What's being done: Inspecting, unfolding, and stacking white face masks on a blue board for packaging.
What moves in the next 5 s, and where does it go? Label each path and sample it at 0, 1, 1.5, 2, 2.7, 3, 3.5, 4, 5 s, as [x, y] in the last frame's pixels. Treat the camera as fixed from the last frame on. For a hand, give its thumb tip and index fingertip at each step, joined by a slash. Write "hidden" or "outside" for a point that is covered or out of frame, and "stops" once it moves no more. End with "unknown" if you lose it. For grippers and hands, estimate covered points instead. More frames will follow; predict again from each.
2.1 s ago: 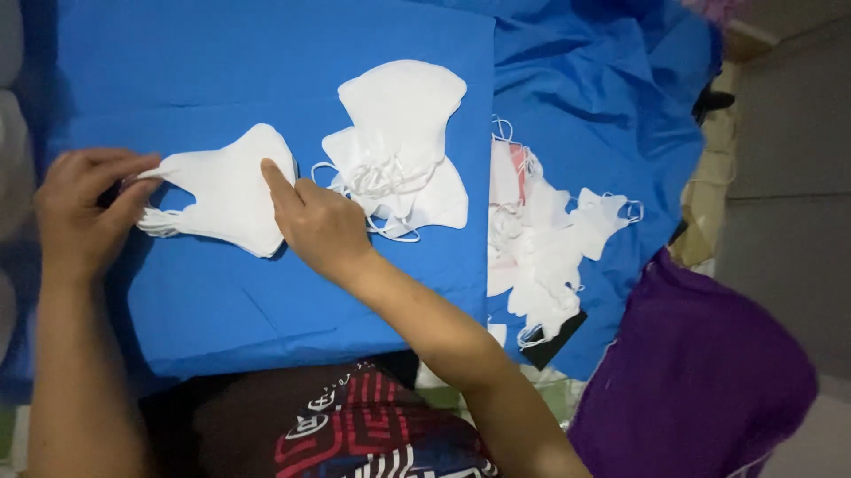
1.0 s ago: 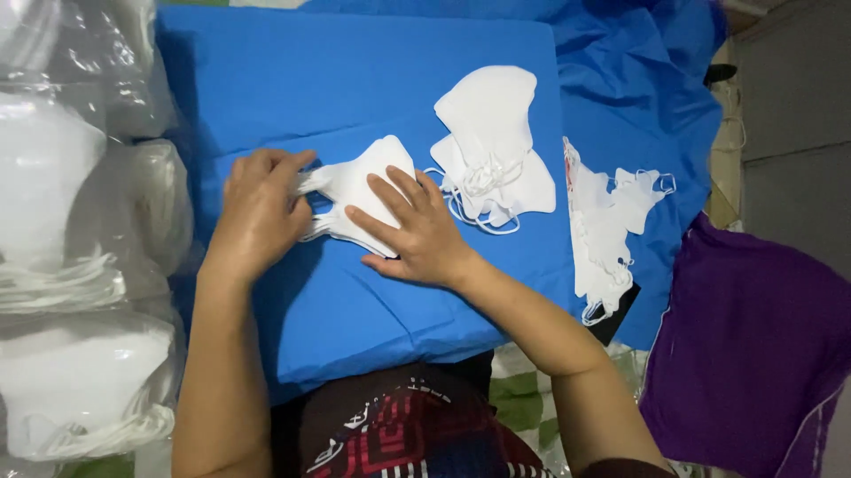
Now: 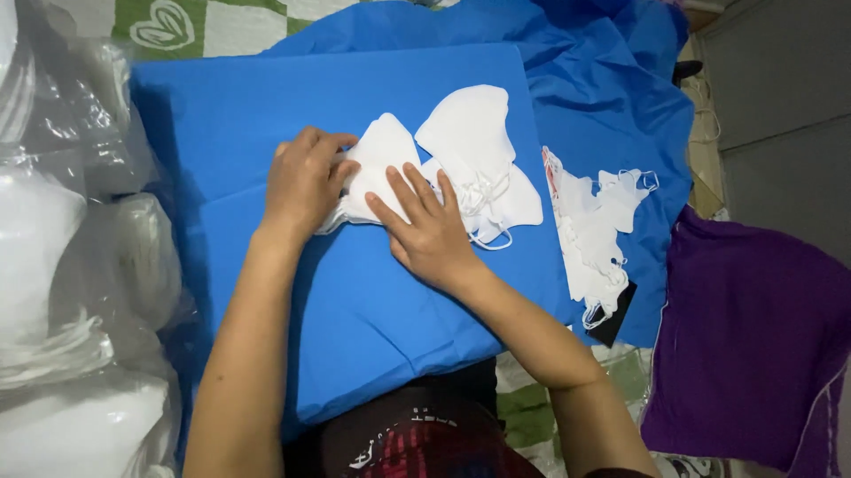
stack of white face masks: [374, 173] [362, 150] stops
white face mask: [467, 133] [480, 81] [500, 105] [498, 100] [574, 117] [455, 141] [358, 155] [347, 155] [360, 153]
left hand: [356, 167]/[354, 144] [288, 179]/[289, 132] [289, 177]/[263, 119] [377, 168]/[373, 138] [343, 173]/[346, 150] [422, 220]/[413, 179] [275, 173]/[271, 157] [281, 170]/[273, 144] [291, 152]/[266, 132]
right hand: [395, 223]/[365, 194] [451, 114]/[466, 86] [515, 90]/[514, 80] [534, 118]/[558, 97] [588, 129]/[636, 91] [471, 213]/[499, 172] [398, 163]/[392, 130] [383, 163]/[386, 130] [507, 112]/[512, 80]

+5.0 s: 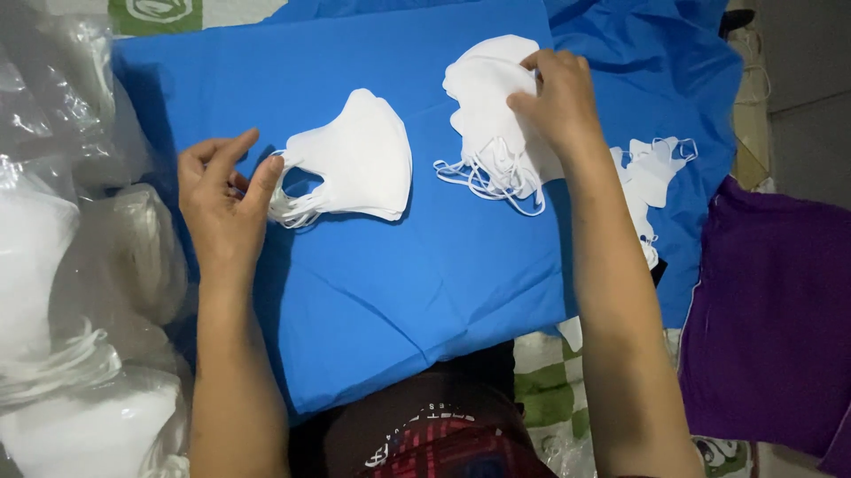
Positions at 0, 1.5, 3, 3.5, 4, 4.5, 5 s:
white face mask: [495, 85] [345, 161] [332, 144] hidden hidden hidden hidden
white face mask: hidden [492, 88] [403, 199] [336, 165] [344, 161] [335, 153] [335, 153]
white face mask: hidden hidden [491, 84] [491, 84] [491, 84] [494, 70] [428, 138]
left hand: [281, 157]/[255, 136] [279, 177]/[270, 148] [362, 221]/[367, 224] [269, 166]/[266, 144] [282, 171]/[271, 148] [284, 149]/[263, 125] [376, 218]/[350, 136]
right hand: [519, 102]/[525, 67] [394, 178]/[388, 146] [452, 189]/[472, 122] [391, 148]/[381, 117] [402, 149]/[401, 123] [482, 99]/[485, 89] [454, 182]/[476, 145]

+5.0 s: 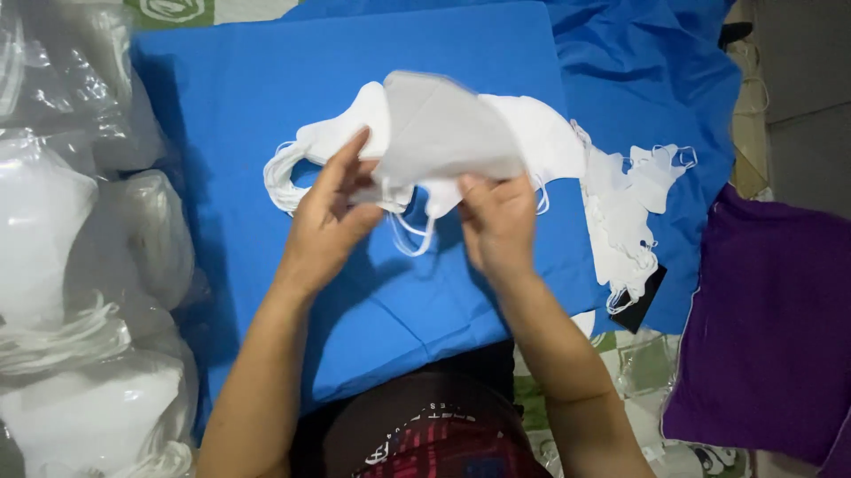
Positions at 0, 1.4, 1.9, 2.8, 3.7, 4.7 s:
white face mask: [441, 135] [365, 154] [368, 142] [368, 142] hidden hidden
white face mask: [539, 133] [539, 133] [512, 137] [454, 181] [362, 150] [376, 148]
left hand: [387, 213]/[363, 135] [292, 173]/[288, 147] [301, 153]/[274, 124] [408, 221]/[398, 169] [288, 175]/[285, 142] [305, 158]/[283, 124]
right hand: [462, 182]/[483, 147] [415, 160]/[411, 132] [522, 148]/[542, 91] [507, 173]/[513, 161] [417, 163]/[404, 137] [539, 151]/[570, 141]

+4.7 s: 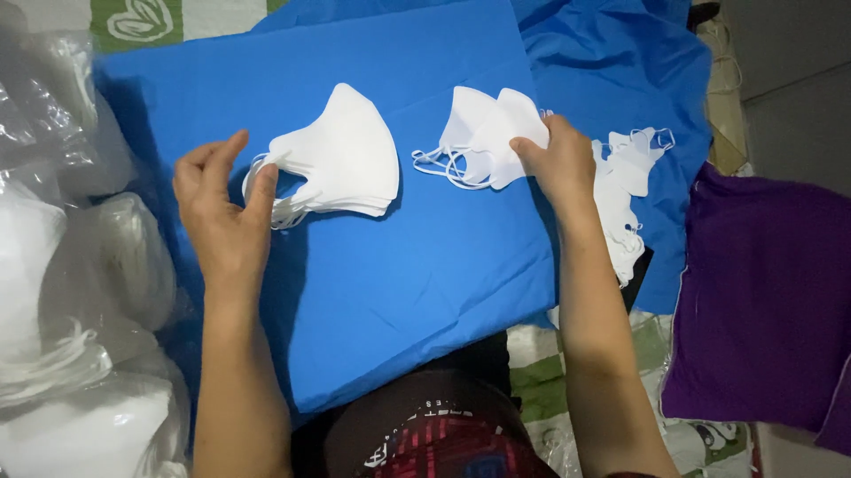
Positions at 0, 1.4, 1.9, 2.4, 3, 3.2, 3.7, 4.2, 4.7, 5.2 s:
stack of white face masks: [340, 157] [340, 157] [340, 157] [322, 155] [339, 177] [352, 234] [350, 241] [355, 244] [357, 245] [361, 246]
white face mask: [511, 135] [391, 272] [319, 195] [306, 154] hidden hidden hidden hidden hidden hidden
left hand: [272, 166]/[245, 134] [376, 279]/[378, 242] [260, 184]/[241, 159] [283, 148]/[233, 113] [350, 186]/[305, 164] [360, 243]/[342, 216] [377, 254]/[340, 204] [364, 243]/[346, 216] [359, 239]/[346, 225] [371, 242]/[354, 224]
right hand: [513, 139]/[542, 126] [467, 232]/[465, 235] [388, 155]/[387, 124] [369, 139]/[386, 94] [356, 186]/[383, 110] [374, 239]/[386, 162] [390, 281]/[413, 169] [391, 276]/[405, 160] [361, 277]/[374, 182] [366, 298]/[401, 203]

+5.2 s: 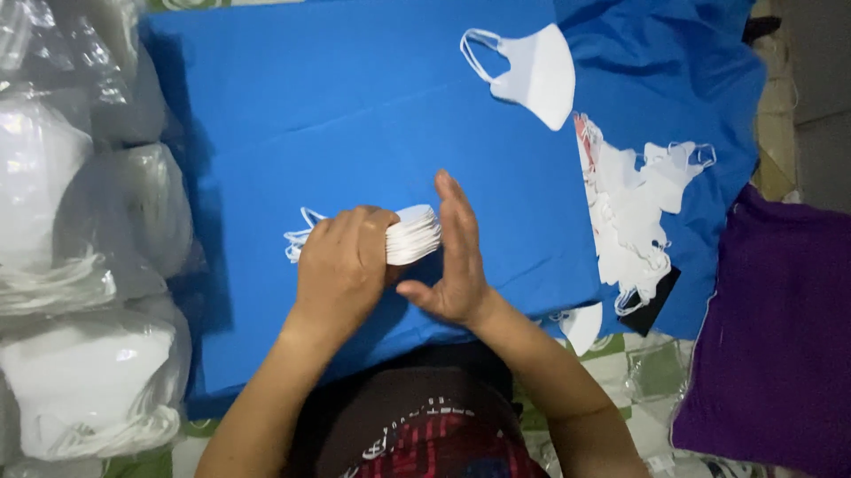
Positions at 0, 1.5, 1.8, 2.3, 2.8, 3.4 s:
stack of white face masks: [399, 236] [390, 258] [391, 247] [397, 247] [404, 251] [404, 251]
left hand: [405, 235]/[391, 215] [355, 282]/[345, 239] [366, 275]/[355, 222] [352, 272]/[364, 227] [356, 284]/[360, 228] [347, 275]/[328, 226]
right hand: [394, 289]/[441, 199] [434, 261]/[433, 221] [436, 253]/[443, 211] [442, 257]/[450, 211] [609, 237]/[619, 209] [582, 350]/[590, 351]

